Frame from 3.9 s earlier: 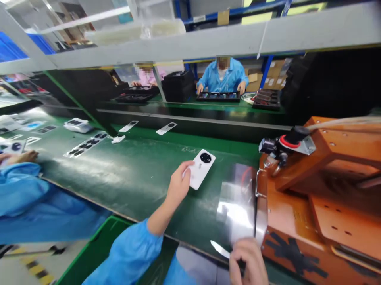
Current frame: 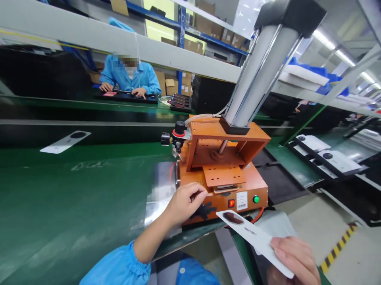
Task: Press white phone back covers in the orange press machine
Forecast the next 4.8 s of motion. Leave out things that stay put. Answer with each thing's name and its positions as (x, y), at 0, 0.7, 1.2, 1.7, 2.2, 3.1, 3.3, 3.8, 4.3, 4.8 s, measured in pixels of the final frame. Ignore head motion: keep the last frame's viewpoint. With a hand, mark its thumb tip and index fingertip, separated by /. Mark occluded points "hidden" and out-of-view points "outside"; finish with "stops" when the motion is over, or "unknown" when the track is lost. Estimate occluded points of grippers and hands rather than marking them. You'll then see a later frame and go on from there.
white phone back cover: (253, 237) (257, 235) (260, 224) (237, 202) (236, 186) (216, 169) (216, 168) (222, 180) stops
white phone back cover: (224, 188) (224, 188) (224, 188) (231, 172) (232, 171) (213, 249) (214, 248) (213, 233) (208, 233) (227, 265)
left hand: (206, 192)/(206, 198) (208, 192)/(210, 197) (218, 187)/(212, 192) (228, 168)/(229, 164) (234, 159)/(229, 159) (208, 264)/(202, 270) (207, 265)/(204, 271) (199, 250)/(197, 258) (199, 246)/(195, 258) (217, 278)/(221, 280)
right hand: (278, 257)/(275, 255) (280, 254)/(278, 250) (274, 246)/(274, 249) (249, 224)/(242, 222) (248, 198)/(240, 191) (225, 181)/(219, 176) (224, 184)/(219, 176) (250, 201)/(252, 192) (261, 216)/(258, 202) (230, 272)/(224, 259)

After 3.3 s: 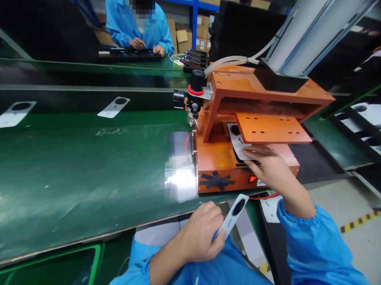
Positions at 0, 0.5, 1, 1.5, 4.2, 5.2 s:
white phone back cover: (239, 142) (246, 156) stops
white phone back cover: (231, 219) (230, 205) (224, 204) (242, 233) hidden hidden
white phone back cover: (114, 107) (114, 107) (114, 107) (114, 107) (143, 109) (117, 184)
left hand: (224, 232)/(220, 235) (215, 217)/(214, 223) (216, 214)/(212, 223) (234, 244)/(237, 246) (130, 106)/(130, 106) (166, 191)/(164, 176)
right hand: (247, 160)/(242, 151) (277, 182)/(282, 172) (285, 196)/(286, 183) (246, 240)/(239, 227) (182, 220)/(168, 217) (180, 223)/(173, 212)

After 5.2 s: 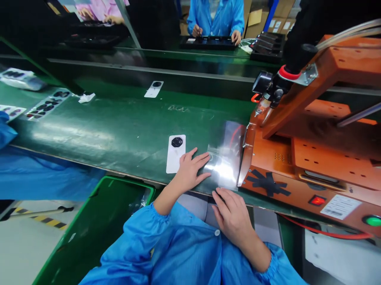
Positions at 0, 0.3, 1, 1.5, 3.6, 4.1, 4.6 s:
white phone back cover: (154, 89) (154, 89) (154, 89) (154, 89) hidden (185, 118) (187, 190)
clear plastic film: (219, 162) (199, 161) (198, 160) (202, 151) (215, 156) stops
left hand: (209, 173)/(210, 159) (196, 165)/(197, 154) (183, 158)/(186, 151) (199, 137)/(201, 129) unknown
right hand: (217, 205)/(213, 193) (214, 199)/(211, 189) (206, 196)/(202, 186) (195, 181)/(194, 173) unknown

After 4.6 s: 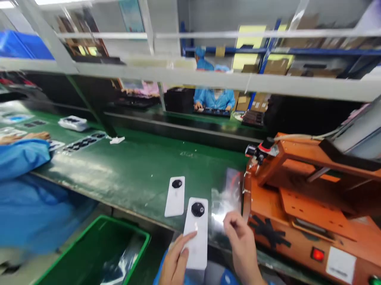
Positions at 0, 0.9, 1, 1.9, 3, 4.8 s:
white phone back cover: hidden hidden hidden hidden (314, 211) outside
white phone back cover: (196, 233) (206, 236) (206, 237) (206, 237) hidden hidden
left hand: (186, 248)/(193, 238) (213, 280)/(212, 252) (213, 281)/(212, 252) (214, 281)/(213, 253) (334, 233)/(321, 213) outside
right hand: (227, 223)/(226, 232) (205, 215)/(204, 221) (205, 215)/(204, 220) (206, 215)/(206, 216) (335, 244)/(325, 228) unknown

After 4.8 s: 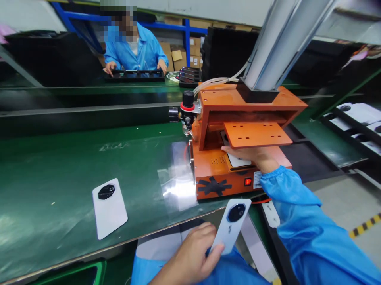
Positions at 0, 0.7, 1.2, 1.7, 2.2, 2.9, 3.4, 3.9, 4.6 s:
white phone back cover: (230, 226) (235, 209) (231, 209) (230, 206) (227, 205) (287, 219) (270, 211) hidden hidden
white phone back cover: hidden (237, 157) (237, 157) (240, 165) stops
left hand: (220, 246)/(217, 253) (218, 222)/(216, 230) (217, 223)/(216, 232) (216, 220)/(214, 229) (216, 221)/(214, 229) (225, 261)/(228, 255) (209, 248)/(214, 244) (164, 218)/(164, 201) (147, 162)/(148, 158)

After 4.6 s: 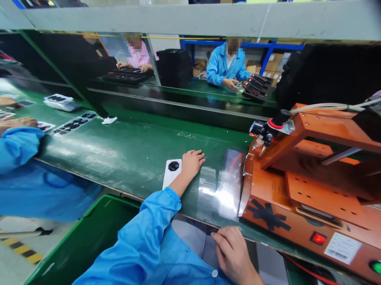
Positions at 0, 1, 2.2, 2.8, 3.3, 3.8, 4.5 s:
clear plastic film: (207, 182) (198, 168) (195, 163) (197, 167) (204, 176) (212, 181) (217, 182)
small white cloth: hidden hidden hidden hidden (223, 205) (220, 201) (222, 196)
left hand: (205, 159)/(206, 156) (188, 141)/(190, 136) (191, 136)/(190, 129) (192, 140)/(194, 134) (203, 159)/(206, 153) (213, 174)/(213, 175) (216, 176)/(218, 177)
right hand: (221, 240)/(211, 235) (224, 233)/(218, 229) (207, 220)/(203, 219) (204, 215)/(201, 214) (217, 196)/(213, 191) (220, 176)/(217, 171) (223, 177)/(222, 175)

